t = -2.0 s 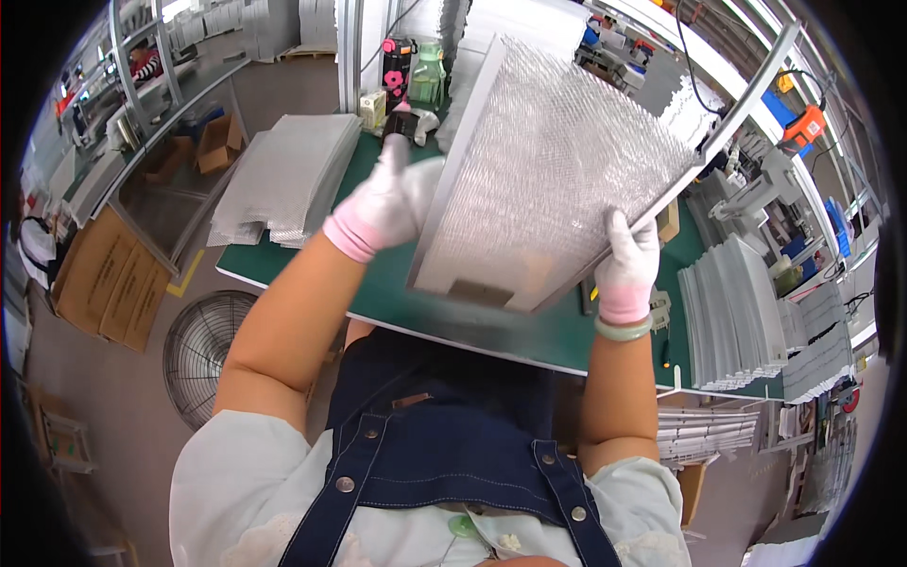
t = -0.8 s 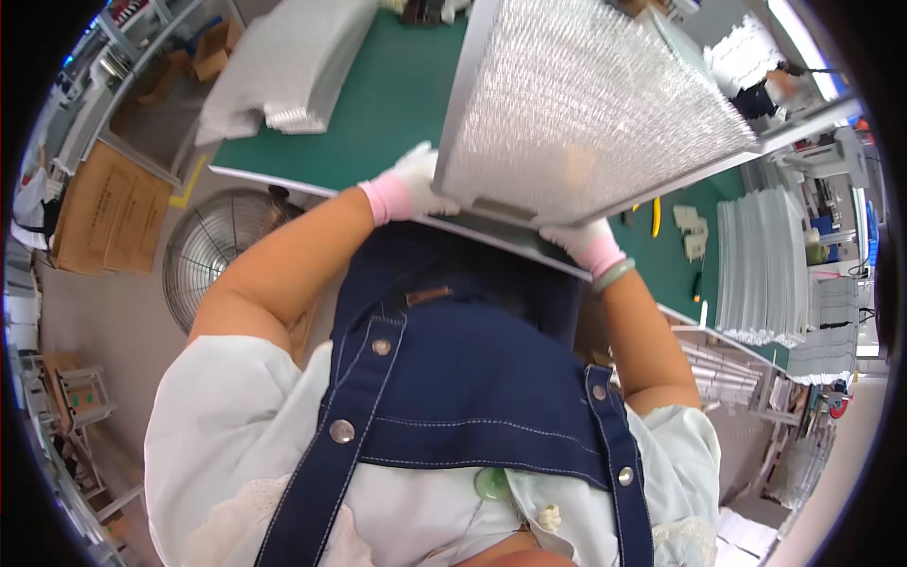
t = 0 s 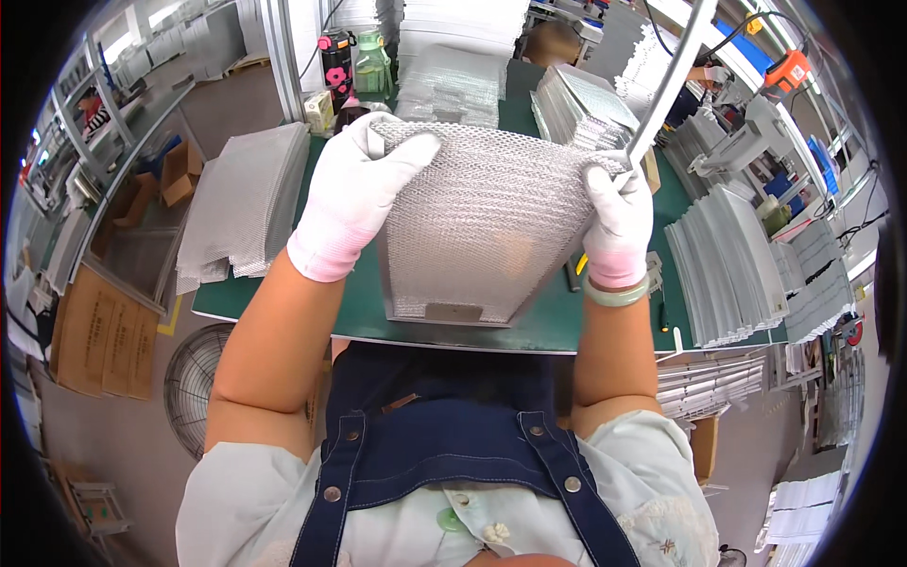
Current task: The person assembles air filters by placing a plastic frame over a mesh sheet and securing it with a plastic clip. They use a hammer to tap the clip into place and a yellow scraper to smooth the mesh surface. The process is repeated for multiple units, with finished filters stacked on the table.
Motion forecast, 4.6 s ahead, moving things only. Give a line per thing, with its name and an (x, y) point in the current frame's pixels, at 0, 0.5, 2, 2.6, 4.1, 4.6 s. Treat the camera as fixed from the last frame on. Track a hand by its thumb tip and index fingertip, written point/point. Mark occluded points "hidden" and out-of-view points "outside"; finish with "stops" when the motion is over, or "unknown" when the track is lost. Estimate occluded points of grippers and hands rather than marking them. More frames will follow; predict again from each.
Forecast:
metal-framed mesh filter: (475, 220) (480, 216) (515, 288) (510, 293) (452, 189) (463, 189)
black-handled hammer: (571, 272) (571, 272) (571, 272) (571, 272) (571, 272) (566, 216)
left hand: (431, 144)/(421, 139) (422, 145)/(416, 136) (502, 209)/(481, 168) (499, 221)/(481, 181) (541, 283)/(529, 236) (546, 278)/(537, 248)
right hand: (585, 173)/(593, 153) (582, 182)/(574, 120) (590, 245)/(584, 220) (579, 248)/(577, 213) (515, 302)/(510, 270) (564, 228)/(571, 227)

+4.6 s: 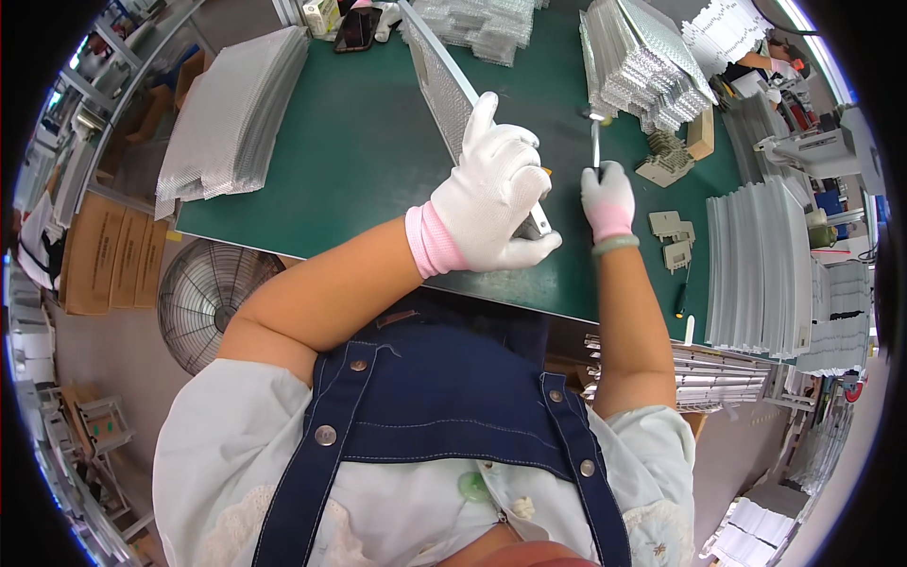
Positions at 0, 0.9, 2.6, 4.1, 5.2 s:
metal-framed mesh filter: (449, 106) (448, 110) (473, 119) (477, 115) (428, 181)
black-handled hammer: (597, 156) (618, 253) (589, 245) stops
orange electric screwdriver with grey feeder: (825, 149) (825, 149) hidden (697, 88) (743, 144)
left hand: (544, 234)/(536, 196) (534, 252)/(525, 199) (574, 230)/(567, 195) (583, 226)/(569, 191) (533, 268)/(549, 233)
right hand: (591, 169)/(601, 170) (644, 277)/(636, 235) unknown

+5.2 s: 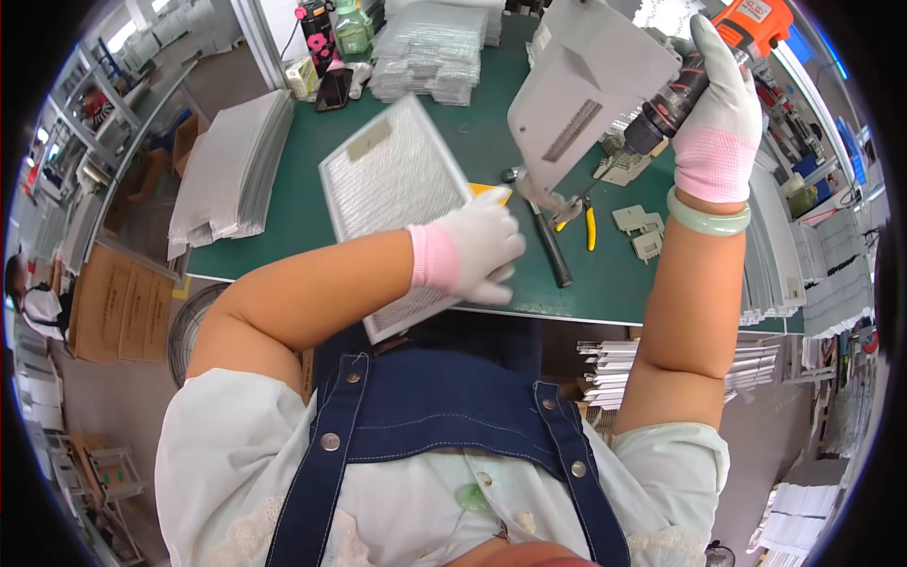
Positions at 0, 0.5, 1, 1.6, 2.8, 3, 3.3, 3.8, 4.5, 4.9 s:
metal-framed mesh filter: (398, 206) (409, 228) (534, 346) (542, 328) (543, 301) (545, 302) (544, 303) (543, 304) (340, 209) (331, 185)
black-handled hammer: (543, 227) (543, 227) (543, 227) (543, 227) hidden hidden hidden hidden (532, 211) (510, 87)
orange electric screwdriver with grey feeder: (616, 92) (670, 127) (595, 178) (602, 172) (612, 149) (597, 140) (606, 147) (616, 145) (720, 75) (720, 75)
left hand: (500, 269)/(510, 237) (389, 136)/(368, 117) (487, 348)/(481, 336) (504, 327)/(506, 315) (529, 276)/(539, 250) (530, 278)/(550, 248) (531, 278)/(551, 259) (526, 280)/(530, 258) (235, 256)/(231, 236) (278, 256)/(272, 241)
right hand: (709, 31)/(698, 25) (744, 78)/(739, 81) (688, 107)/(689, 104) (696, 109)/(694, 99) (715, 40)/(689, 3) (669, 39)/outside (678, 62)/(663, 20) (736, 61)/(712, 27) (555, 247)/(581, 237) (521, 140)/(533, 125)

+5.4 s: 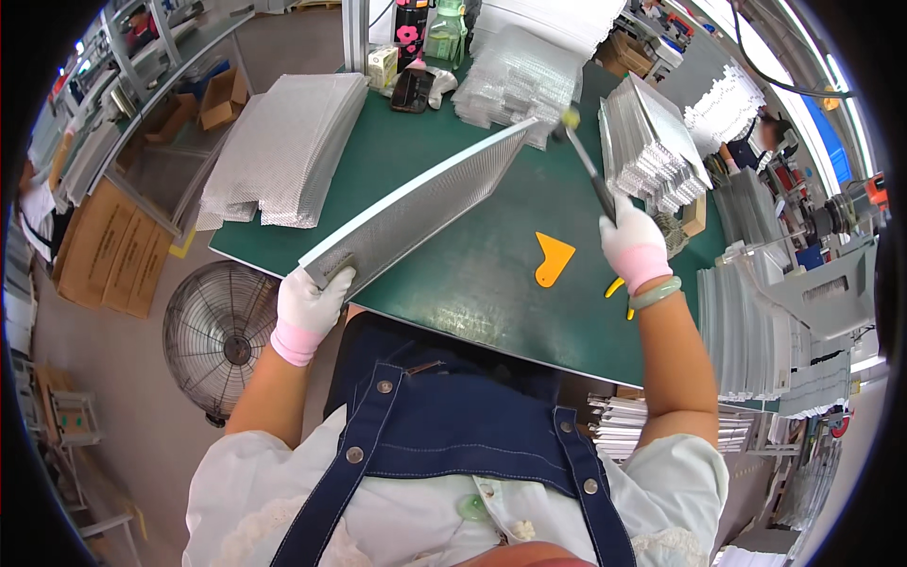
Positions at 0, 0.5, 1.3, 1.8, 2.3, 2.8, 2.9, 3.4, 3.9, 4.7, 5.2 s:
metal-framed mesh filter: (422, 210) (472, 271) (719, 335) (773, 315) stops
black-handled hammer: (595, 177) (586, 253) (586, 253) (586, 253) (586, 253) (586, 253) (586, 253) (599, 257) (609, 258) stops
fine notched mesh sheet: hidden hidden hidden (293, 132) (293, 132) (275, 137) (279, 130) (267, 73) (498, 250) (499, 252) (496, 264)
coarse notched mesh sheet: hidden hidden hidden hidden hidden hidden hidden hidden (667, 124) (614, 51) (517, 224)
left hand: (347, 275)/(339, 251) (474, 351)/(460, 329) (481, 344)/(477, 340) (456, 325)/(454, 316) (340, 188)/(330, 165) (229, 181)/(210, 169) (238, 190)/(233, 177) (202, 149)/(188, 141) (470, 314)/(444, 287) (498, 267)/(509, 224) (481, 220)/(450, 200)
right hand: (601, 218)/(611, 204) (595, 296)/(604, 289) (750, 403)/(747, 386) (799, 370)/(797, 364) (696, 339)/(721, 329) (559, 333)/(574, 312) (561, 336)/(576, 315) (601, 292)/(611, 279) (571, 277)/(579, 261) (597, 38)/(607, 35) (559, 281)/(560, 278)

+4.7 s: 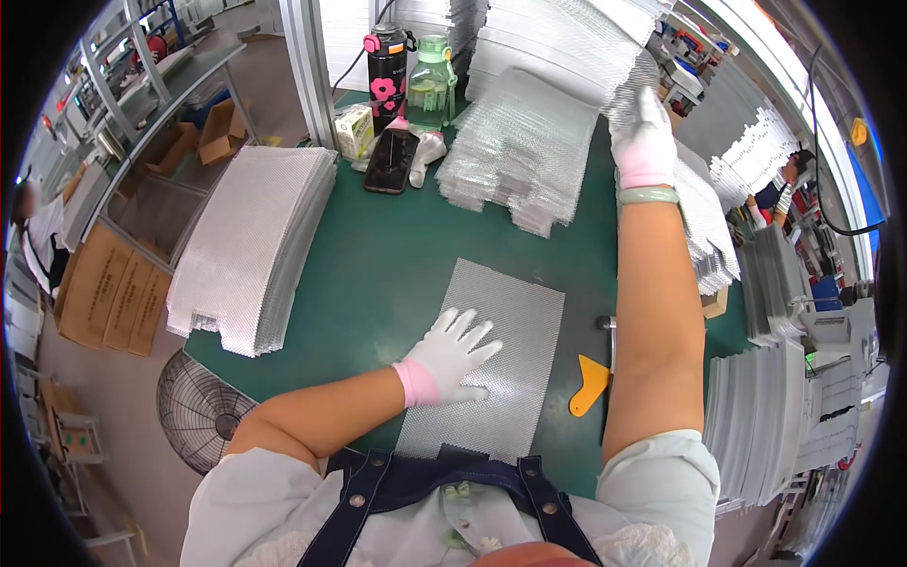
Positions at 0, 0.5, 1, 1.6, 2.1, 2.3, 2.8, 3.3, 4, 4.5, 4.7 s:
coarse notched mesh sheet: (638, 106) (501, 365) (486, 377) (488, 365) stops
coarse notched mesh sheet: hidden hidden hidden hidden hidden (692, 239) (690, 195) (737, 154) (738, 198) (497, 435) (491, 405)
left hand: (482, 393)/(498, 342) (452, 380)/(420, 342) (444, 397)/(414, 370) (443, 398)/(415, 371) (441, 389)/(446, 354) (439, 402)/(442, 359) (446, 413)/(439, 358) (446, 416)/(434, 366) (468, 415)/(452, 358) (448, 445)/(446, 411) (441, 416)/(402, 375)
right hand: (619, 94)/(631, 86) (545, 427)/(548, 417) (516, 435)/(537, 433) (513, 438)/(536, 435) (511, 442)/(535, 406) (505, 451)/(533, 408) (698, 206)/(716, 215) (771, 186)/(786, 204) (759, 285)/(762, 269) (592, 440)/(614, 396) (533, 438)/(573, 406)

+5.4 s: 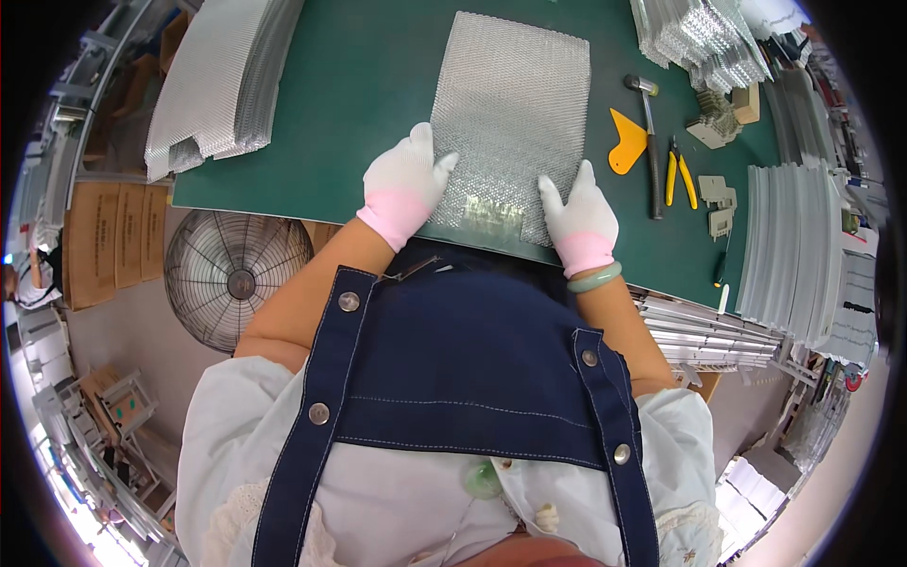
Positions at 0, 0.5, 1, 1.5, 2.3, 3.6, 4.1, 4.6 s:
coarse notched mesh sheet: (510, 128) (515, 129) (511, 133) (518, 124) (520, 117) (518, 155) stops
grey plastic clip: (720, 223) (720, 223) (720, 223) (720, 223) (720, 223) (566, 322) (502, 275) (502, 270)
left hand: (454, 158)/(422, 139) (456, 153)/(424, 148) (456, 153)/(420, 149) (476, 163)/(432, 132) (462, 187)/(461, 144) (468, 229)/(470, 236) (469, 237)/(463, 234) (469, 235)/(470, 238)
right hand: (542, 181)/(589, 166) (542, 186)/(590, 167) (535, 188)/(588, 168) (557, 191)/(596, 162) (656, 173)/(662, 167) (585, 306)/(585, 286) (523, 264)/(514, 249) (523, 261)/(516, 247)

